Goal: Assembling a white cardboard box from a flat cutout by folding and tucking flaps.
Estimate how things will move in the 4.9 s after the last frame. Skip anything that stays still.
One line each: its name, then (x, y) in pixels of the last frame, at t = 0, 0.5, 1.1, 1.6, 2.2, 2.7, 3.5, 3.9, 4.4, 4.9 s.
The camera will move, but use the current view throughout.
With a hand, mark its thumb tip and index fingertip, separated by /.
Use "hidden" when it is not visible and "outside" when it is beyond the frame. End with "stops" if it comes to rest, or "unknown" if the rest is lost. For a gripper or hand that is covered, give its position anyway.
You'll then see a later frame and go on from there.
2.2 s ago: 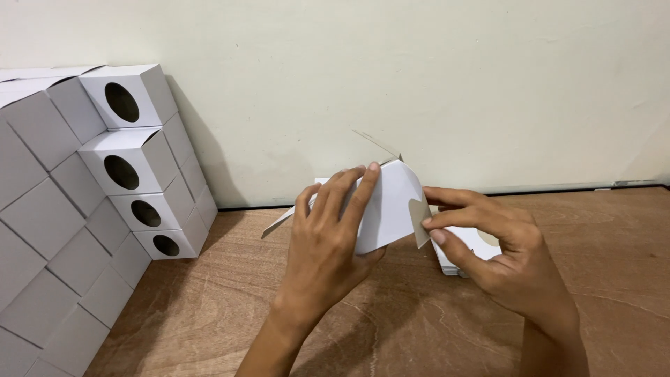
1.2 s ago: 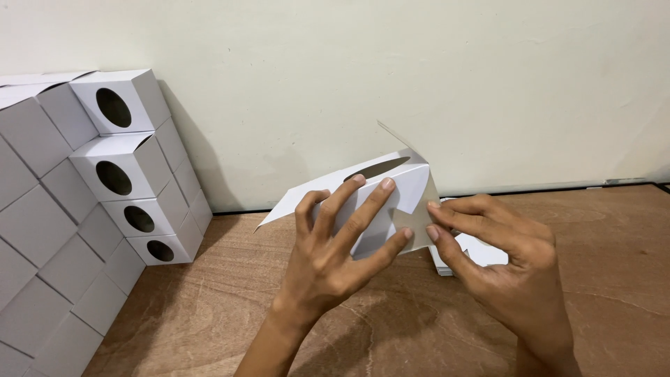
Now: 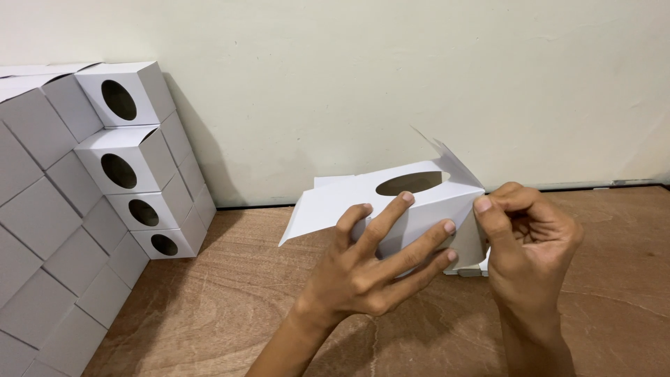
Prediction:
white cardboard box with oval window: (410, 215) (388, 204) (378, 199) (372, 193) (374, 194) (388, 200) (399, 208) (403, 207) (406, 210) (391, 212)
left hand: (444, 253)/(455, 250) (414, 232)/(426, 229) (401, 225)/(414, 224) (391, 219)/(404, 221) (395, 221)/(404, 226) (411, 236)/(426, 236) (419, 250)/(440, 244) (423, 242)/(437, 241) (422, 245)/(437, 242) (387, 234)/(377, 194)
right hand: (481, 197)/(484, 216) (454, 211)/(448, 211) (445, 219)/(440, 228) (440, 220)/(441, 230) (447, 222)/(447, 236) (455, 224)/(453, 233) (478, 211)/(460, 227) (466, 202)/(457, 220) (472, 202)/(459, 219) (456, 239)/(479, 175)

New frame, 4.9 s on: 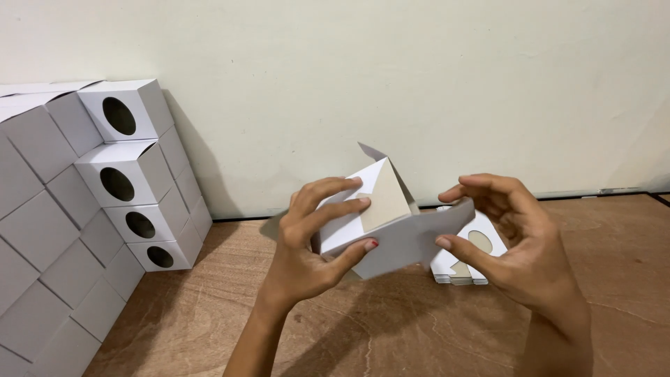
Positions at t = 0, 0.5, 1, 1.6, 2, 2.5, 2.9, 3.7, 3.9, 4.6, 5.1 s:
white cardboard box with oval window: (379, 220) (389, 216) (391, 194) (355, 206) (357, 209) (367, 224) (378, 227) (374, 230) (381, 230) (373, 230) (369, 225)
left hand: (375, 241)/(365, 203) (362, 214)/(301, 152) (356, 203)/(361, 192) (343, 204)/(348, 196) (379, 224)/(365, 195) (381, 228)/(373, 212) (389, 238)/(385, 225) (382, 235)/(385, 228) (403, 241)/(391, 213) (400, 234)/(383, 229) (396, 226)/(376, 231)
right hand: (441, 245)/(461, 184) (432, 213)/(434, 196) (438, 194)/(441, 171) (393, 236)/(398, 178) (392, 231)/(387, 197) (419, 216)/(417, 210) (433, 203)/(422, 214) (426, 201)/(421, 214) (430, 195)/(427, 208) (423, 197)/(417, 201) (419, 198)/(411, 203)

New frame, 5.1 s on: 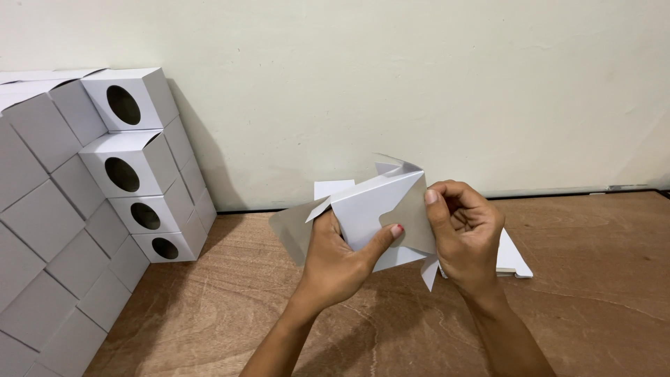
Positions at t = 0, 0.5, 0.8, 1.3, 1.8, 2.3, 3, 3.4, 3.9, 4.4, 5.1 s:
white cardboard box with oval window: (380, 220) (373, 215) (371, 214) (364, 209) (359, 205) (354, 202) (346, 199) (343, 197) (354, 204) (377, 224) (385, 241)
left hand: (410, 221)/(388, 226) (398, 217)/(377, 223) (395, 213)/(374, 223) (388, 206)/(369, 221) (383, 205)/(365, 217) (371, 199)/(354, 206) (357, 196)/(343, 198) (350, 199)/(336, 198) (365, 205)/(354, 201) (388, 230)/(383, 210) (394, 242)/(395, 223)
right hand: (432, 193)/(423, 198) (424, 200)/(417, 208) (425, 199)/(418, 207) (420, 204)/(411, 211) (421, 205)/(411, 213) (418, 206)/(407, 216) (417, 218)/(406, 227) (418, 224)/(402, 228) (422, 222)/(411, 233) (430, 230)/(442, 255) (436, 237)/(456, 267)

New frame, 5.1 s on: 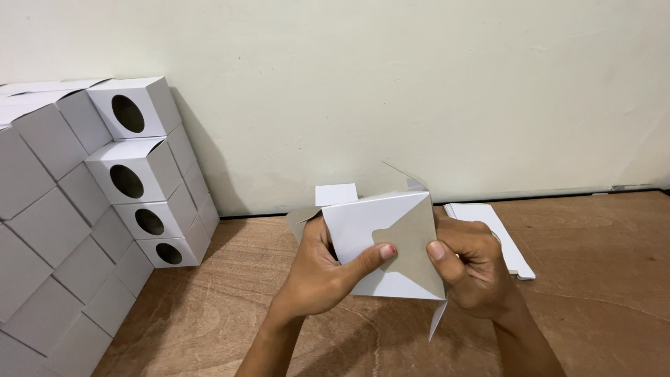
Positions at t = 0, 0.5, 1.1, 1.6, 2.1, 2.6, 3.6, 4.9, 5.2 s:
white cardboard box with oval window: (382, 245) (389, 250) (384, 265) (379, 291) (391, 276) (419, 236) (399, 220) (401, 226) (410, 230)
left hand: (391, 246)/(391, 227) (400, 262)/(396, 227) (339, 204)/(362, 232) (335, 195)/(332, 228) (349, 191)/(358, 230) (360, 230)/(368, 186) (370, 285)/(351, 163) (403, 278)/(372, 176) (407, 275)/(376, 180)
right hand: (433, 241)/(453, 271) (448, 238)/(462, 265) (458, 220)/(459, 224) (421, 266)/(418, 195) (436, 234)/(444, 184) (449, 200)/(475, 168) (455, 215)/(443, 181) (435, 220)/(446, 199) (442, 207)/(446, 181)

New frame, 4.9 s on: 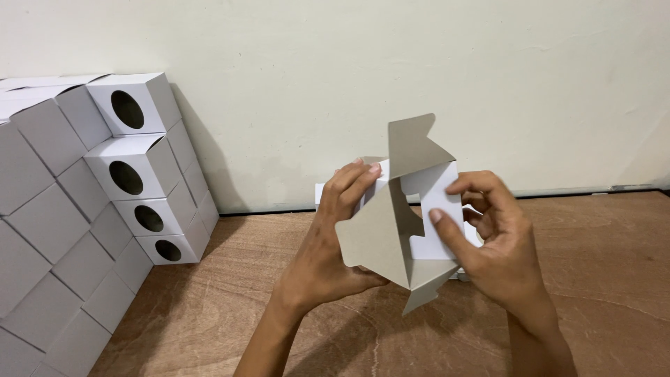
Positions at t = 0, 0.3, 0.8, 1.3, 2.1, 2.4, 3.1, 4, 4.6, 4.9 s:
white cardboard box with oval window: (403, 222) (412, 226) (411, 228) (413, 228) (409, 233) (418, 218) (478, 181) (431, 196) (423, 196) (434, 196)
left hand: (405, 274)/(375, 172) (409, 270)/(379, 176) (353, 233)/(347, 177) (361, 232)/(390, 217) (389, 220)/(381, 209) (367, 213)/(349, 181) (409, 256)/(405, 280) (403, 230)/(411, 220) (419, 234)/(401, 220) (407, 238)/(403, 222)
right hand: (437, 216)/(448, 196) (444, 203)/(448, 178) (428, 204)/(438, 189) (433, 201)/(440, 186) (428, 211)/(435, 198) (460, 190)/(465, 176) (521, 180)/(533, 183) (456, 208)/(485, 205) (456, 209)/(478, 210) (470, 197)/(487, 196)

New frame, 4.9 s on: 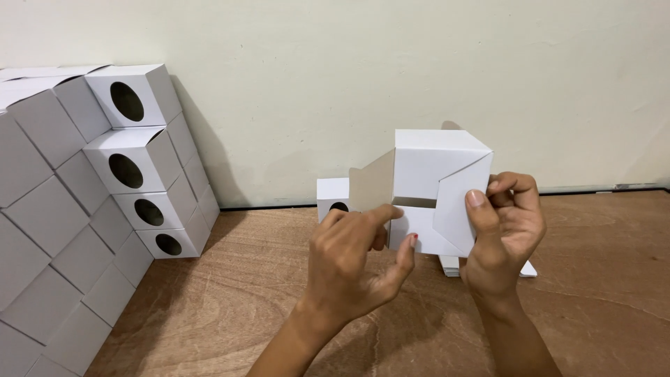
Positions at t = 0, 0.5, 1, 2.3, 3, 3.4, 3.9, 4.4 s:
white cardboard box with oval window: (438, 194) (457, 176) (408, 167) (407, 257) (391, 210) (366, 208) (366, 206) (379, 213)
left hand: (410, 237)/(405, 221) (426, 247)/(413, 243) (429, 258)/(329, 162) (373, 269)/(382, 178) (350, 192)/(351, 166) (354, 199)/(358, 165) (366, 202)/(362, 171) (361, 196)/(356, 169)
right hand: (475, 195)/(492, 194) (503, 178)/(513, 174) (436, 196)/(460, 159) (444, 220)/(437, 208) (409, 225)/(412, 184) (399, 218)/(407, 198) (404, 225)/(413, 226) (407, 215)/(417, 208)

